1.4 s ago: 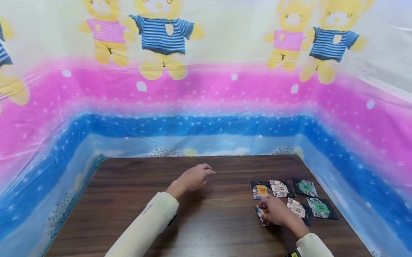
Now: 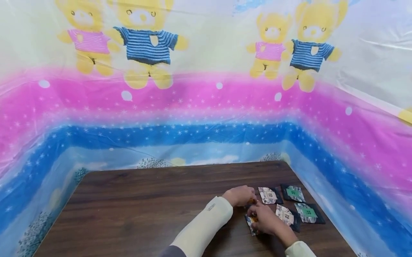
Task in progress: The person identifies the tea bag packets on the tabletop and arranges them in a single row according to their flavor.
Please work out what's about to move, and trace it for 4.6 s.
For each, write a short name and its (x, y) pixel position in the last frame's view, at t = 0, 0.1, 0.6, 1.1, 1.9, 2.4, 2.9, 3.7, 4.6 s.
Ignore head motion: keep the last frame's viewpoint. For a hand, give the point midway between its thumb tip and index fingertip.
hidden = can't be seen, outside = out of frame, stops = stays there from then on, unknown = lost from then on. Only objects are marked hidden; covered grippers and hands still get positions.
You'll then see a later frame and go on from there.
orange-label tea packet: (252, 199) (251, 199) (240, 201) (226, 200) (194, 202) (176, 202) (156, 202) (124, 207) (123, 208)
orange-label tea packet: (256, 223) (256, 223) (256, 223) (256, 223) (256, 223) (256, 223) (256, 223) (254, 224) (244, 219)
left hand: (247, 199) (246, 199) (236, 200) (223, 201) (192, 200) (176, 199) (156, 199) (127, 204) (126, 205)
right hand: (244, 216) (244, 216) (243, 216) (244, 218) (242, 219) (242, 218) (241, 218) (242, 220) (233, 215)

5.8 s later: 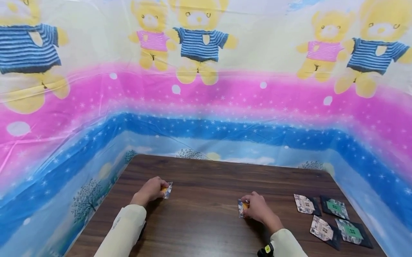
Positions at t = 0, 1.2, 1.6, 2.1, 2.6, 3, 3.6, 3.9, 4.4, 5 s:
orange-label tea packet: (247, 208) (208, 199) (197, 197) (188, 194) (186, 194) (189, 193) stops
right hand: (236, 203) (200, 193) (190, 192) (182, 189) (181, 187) (188, 185) (225, 186) (244, 186) (267, 188) (288, 193)

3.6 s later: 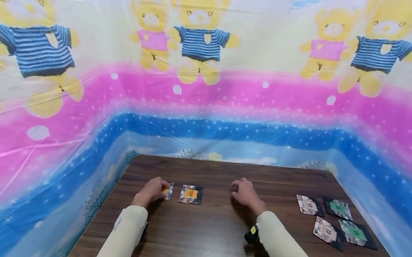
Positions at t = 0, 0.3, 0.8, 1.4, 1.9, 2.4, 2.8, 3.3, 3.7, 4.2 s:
beige-label tea packet: (310, 206) (310, 206) (310, 206) (310, 206) (308, 205) (302, 204) (294, 204) (281, 203) (270, 202) (256, 201)
right hand: (227, 187) (246, 187) (270, 188) (290, 194) (295, 199) (288, 198) (280, 198) (269, 198) (258, 197) (245, 197)

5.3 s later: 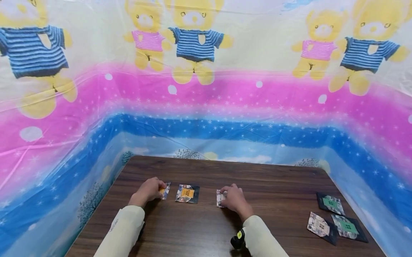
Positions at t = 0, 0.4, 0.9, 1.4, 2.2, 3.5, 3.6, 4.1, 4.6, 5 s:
beige-label tea packet: (226, 198) (219, 198) stops
beige-label tea packet: (322, 227) (322, 227) (322, 227) (322, 227) (322, 227) (316, 221) (315, 220) (298, 213) (279, 207) (266, 204)
right hand: (216, 194) (210, 194) (205, 193) (212, 190) (264, 195) unknown

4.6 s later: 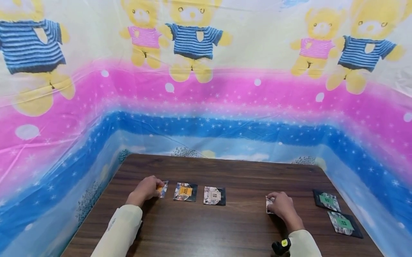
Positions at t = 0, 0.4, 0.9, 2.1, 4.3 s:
beige-label tea packet: (276, 205) (263, 202) (252, 200) (239, 197) (240, 198)
right hand: (262, 199) (250, 196) (239, 194) (225, 191) (304, 194)

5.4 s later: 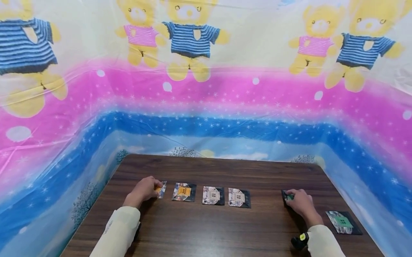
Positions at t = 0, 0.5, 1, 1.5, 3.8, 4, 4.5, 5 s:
green-label tea packet: (293, 198) (282, 199) (271, 199) (265, 199) stops
green-label tea packet: (343, 223) (343, 223) (343, 223) (343, 223) (329, 217) (321, 213) (308, 207) (296, 203)
right hand: (279, 193) (269, 194) (258, 194) (252, 194) (315, 209) (307, 205) (294, 199) (283, 195)

